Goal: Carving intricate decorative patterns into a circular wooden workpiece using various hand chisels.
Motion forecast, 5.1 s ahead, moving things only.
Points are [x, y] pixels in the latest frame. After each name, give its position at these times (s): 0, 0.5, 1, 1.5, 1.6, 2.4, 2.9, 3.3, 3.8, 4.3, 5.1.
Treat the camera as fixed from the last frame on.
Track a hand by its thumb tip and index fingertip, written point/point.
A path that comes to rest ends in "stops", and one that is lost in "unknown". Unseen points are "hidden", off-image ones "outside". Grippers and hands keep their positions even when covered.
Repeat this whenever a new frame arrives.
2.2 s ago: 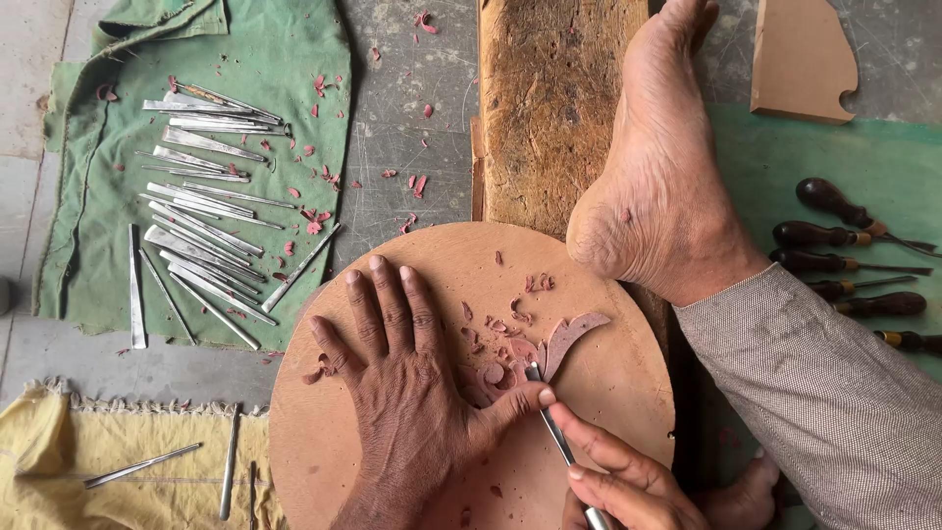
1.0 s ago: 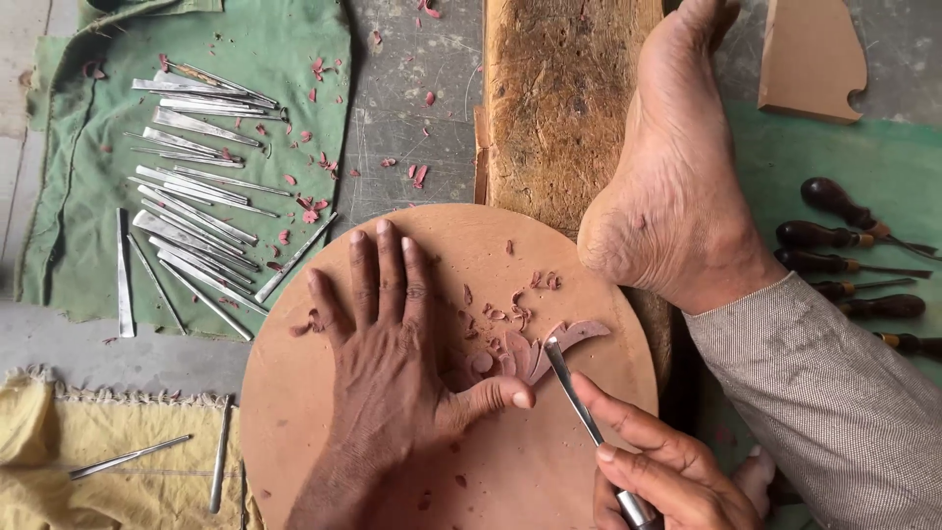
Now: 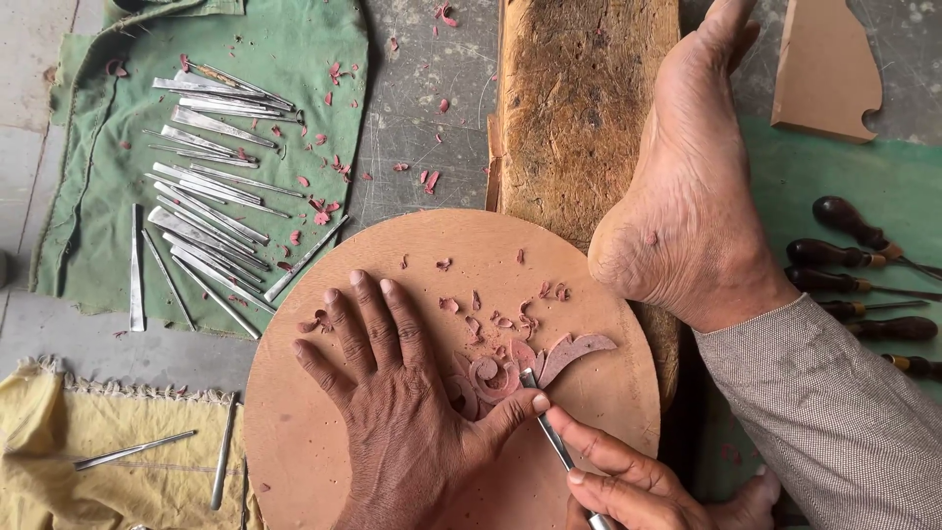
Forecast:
steel chisel with dark wooden handle: [570, 465] [575, 448] [579, 456] [593, 455] [590, 456] [598, 444] [601, 444] [591, 466] [585, 440] [594, 448] [604, 445]
right hand: [589, 483]/[550, 423] [584, 459]/[545, 404] [599, 477]/[560, 425] [613, 476]/[565, 420] [607, 477]/[568, 427] [610, 452]/[568, 411] [614, 451]/[556, 409] [602, 498]/[567, 426] [588, 447]/[555, 400] [609, 466]/[568, 413] [611, 456]/[572, 407]

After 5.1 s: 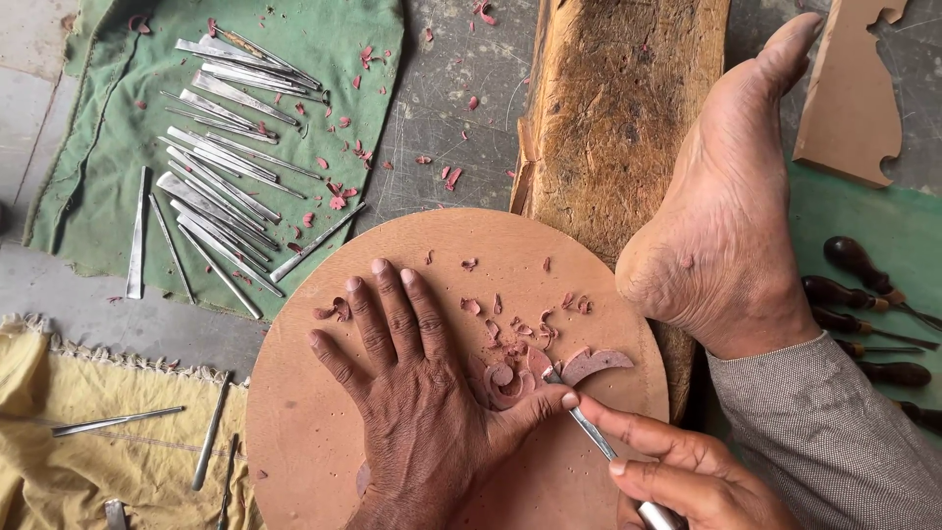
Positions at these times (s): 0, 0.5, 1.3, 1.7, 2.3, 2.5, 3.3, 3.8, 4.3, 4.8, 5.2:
steel chisel with dark wooden handle: [614, 458] [617, 442] [634, 437] [588, 471] [595, 449] [602, 458] [584, 465] [587, 455] [595, 453] [599, 445] [605, 445]
left hand: [565, 397]/[396, 280] [556, 381]/[399, 281] [563, 395]/[399, 277] [562, 407]/[403, 279] [552, 386]/[403, 279] [559, 399]/[404, 280] [565, 415]/[402, 277] [553, 391]/[400, 273] [553, 386]/[405, 274] stops
right hand: [623, 470]/[583, 417] [629, 451]/[579, 413] [642, 444]/[588, 394] [603, 499]/[570, 426] [613, 464]/[575, 418] [620, 477]/[578, 429] [601, 490]/[568, 416] [603, 475]/[560, 415] [611, 464]/[564, 410] [608, 450]/[568, 398] [617, 455]/[572, 405]

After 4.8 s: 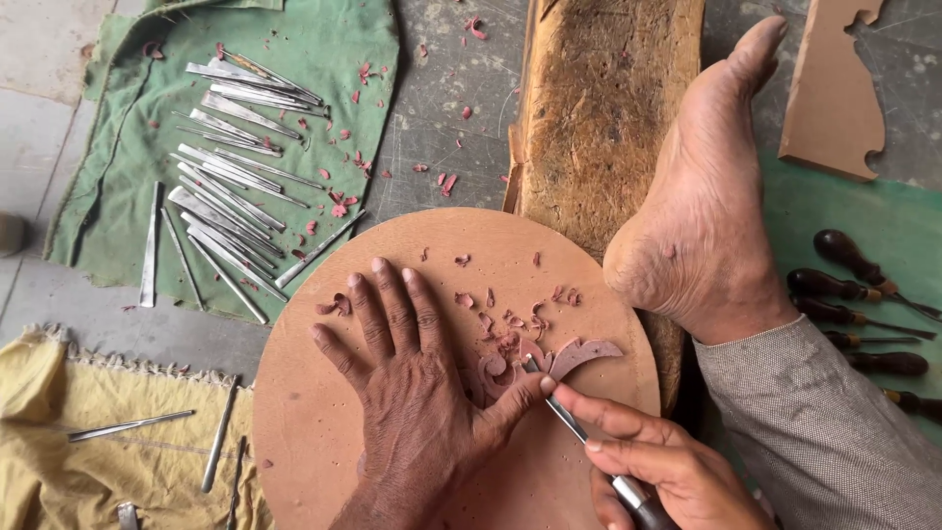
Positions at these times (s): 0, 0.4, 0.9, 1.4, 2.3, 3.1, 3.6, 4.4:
steel chisel with dark wooden handle: [592, 446] [597, 447] [634, 438] [613, 492] outside [584, 513] [591, 513] [613, 513]
round wooden board with carved ornament: [456, 399] [456, 399] [456, 399] [456, 399] [488, 430] [498, 415] [503, 406] [503, 406]
left hand: [540, 378]/[395, 278] [543, 383]/[396, 280] [498, 346]/[398, 277] [494, 411]/[466, 370] [364, 432]/[312, 398] [559, 479]/[389, 293] [556, 459]/[394, 299] [562, 444]/[397, 296]
right hand: [599, 451]/[561, 402] [609, 456]/[565, 409] [645, 447]/[595, 389] outside/[627, 439] [599, 308]/[804, 46] [642, 391]/[607, 341] [602, 526]/[569, 458] outside/[595, 476]

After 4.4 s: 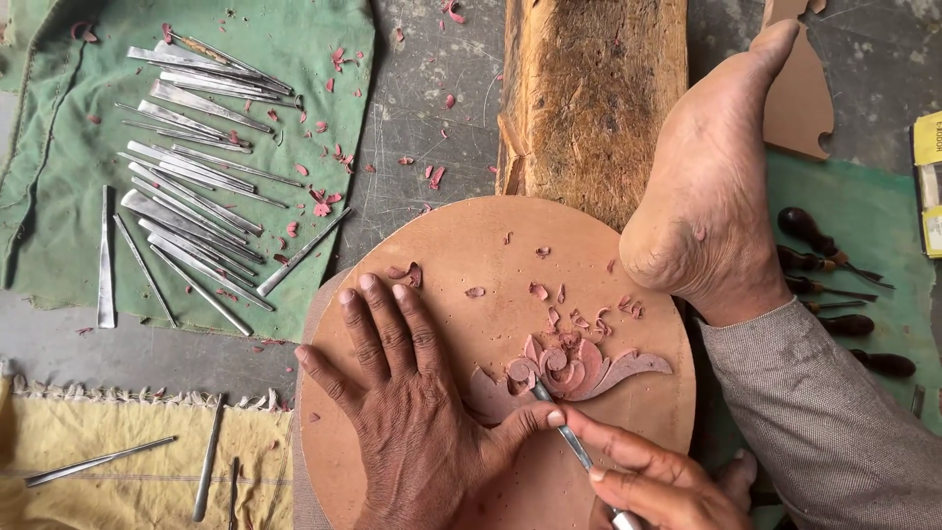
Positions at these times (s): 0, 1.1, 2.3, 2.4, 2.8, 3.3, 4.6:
steel chisel with dark wooden handle: [592, 468] [588, 471] [705, 429] [686, 445] [607, 474] [620, 477] [657, 461]
left hand: [561, 413]/[390, 285] [562, 408]/[391, 289] [570, 416]/[383, 291] [568, 416]/[384, 289] [558, 406]/[388, 288] [548, 394]/[385, 286] [565, 401]/[387, 283]
right hand: [610, 486]/[572, 438] [597, 475]/[560, 425] [656, 408]/[591, 357] [655, 419]/[601, 367] [602, 474]/[575, 411] [600, 452]/[577, 404] [629, 432]/[586, 383]

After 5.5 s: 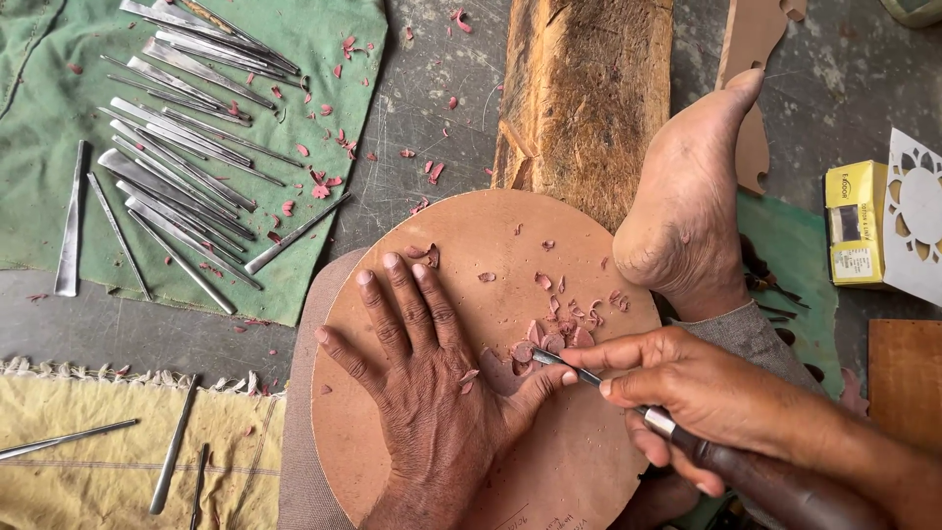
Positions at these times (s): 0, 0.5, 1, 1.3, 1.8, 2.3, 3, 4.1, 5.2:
steel chisel with dark wooden handle: [656, 420] [688, 362] [680, 356] [700, 361] [622, 460] [664, 426] [679, 456] [613, 472] [623, 502]
round wooden board with carved ornament: [489, 368] [489, 368] [489, 368] [489, 368] [489, 368] [489, 368] [489, 368] [506, 379] [528, 387]
left hand: [562, 370]/[411, 268] [558, 376]/[406, 266] [562, 387]/[405, 267] [540, 357]/[406, 268] [560, 394]/[411, 270] [563, 394]/[414, 269] [560, 447]/[542, 393] [431, 278]/[386, 224] [548, 442]/[376, 331]
right hand: [613, 383]/[568, 356] [667, 336]/[666, 366] [635, 364]/[604, 362] [638, 327]/[583, 291] [593, 428]/[557, 381] [599, 379]/[560, 352] [653, 465]/[608, 384] [620, 496]/[585, 452] [612, 504]/[565, 450]

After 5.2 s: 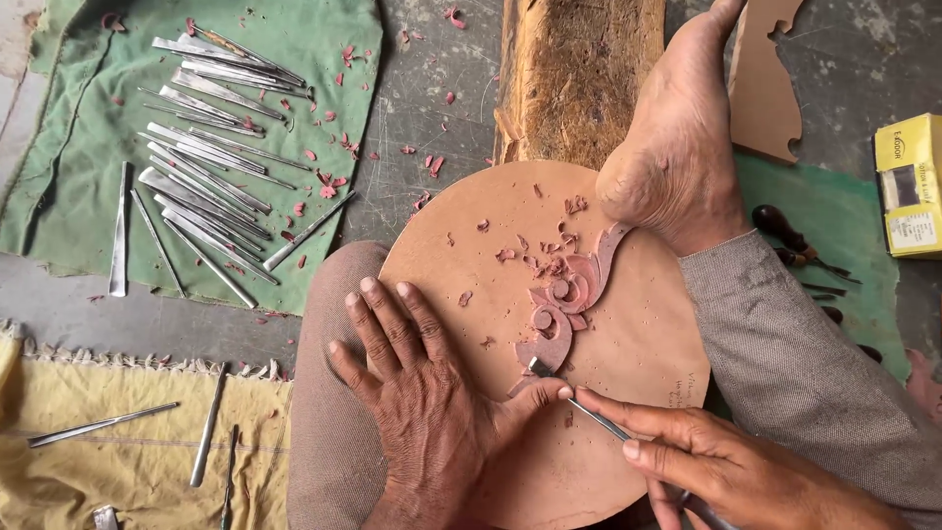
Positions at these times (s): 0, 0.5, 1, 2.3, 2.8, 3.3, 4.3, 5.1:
steel chisel with dark wooden handle: [648, 456] [656, 446] [579, 457] [654, 442] [637, 384] [681, 449] [593, 422] [702, 435]
round wooden board with carved ornament: [542, 342] [539, 334] [550, 321] stops
left hand: [562, 392]/[396, 291] [563, 385]/[393, 292] [548, 374]/[409, 297] [565, 381]/[408, 294] [534, 367]/[407, 298] [567, 391]/[405, 297] [519, 360]/[415, 293] [561, 376]/[402, 289]
right hand: [633, 456]/[590, 409] [638, 448]/[592, 410] [583, 484]/[555, 424] [637, 444]/[592, 411] [622, 365]/[608, 296] [650, 438]/[594, 400] [583, 423]/[572, 361] [653, 409]/[584, 380]

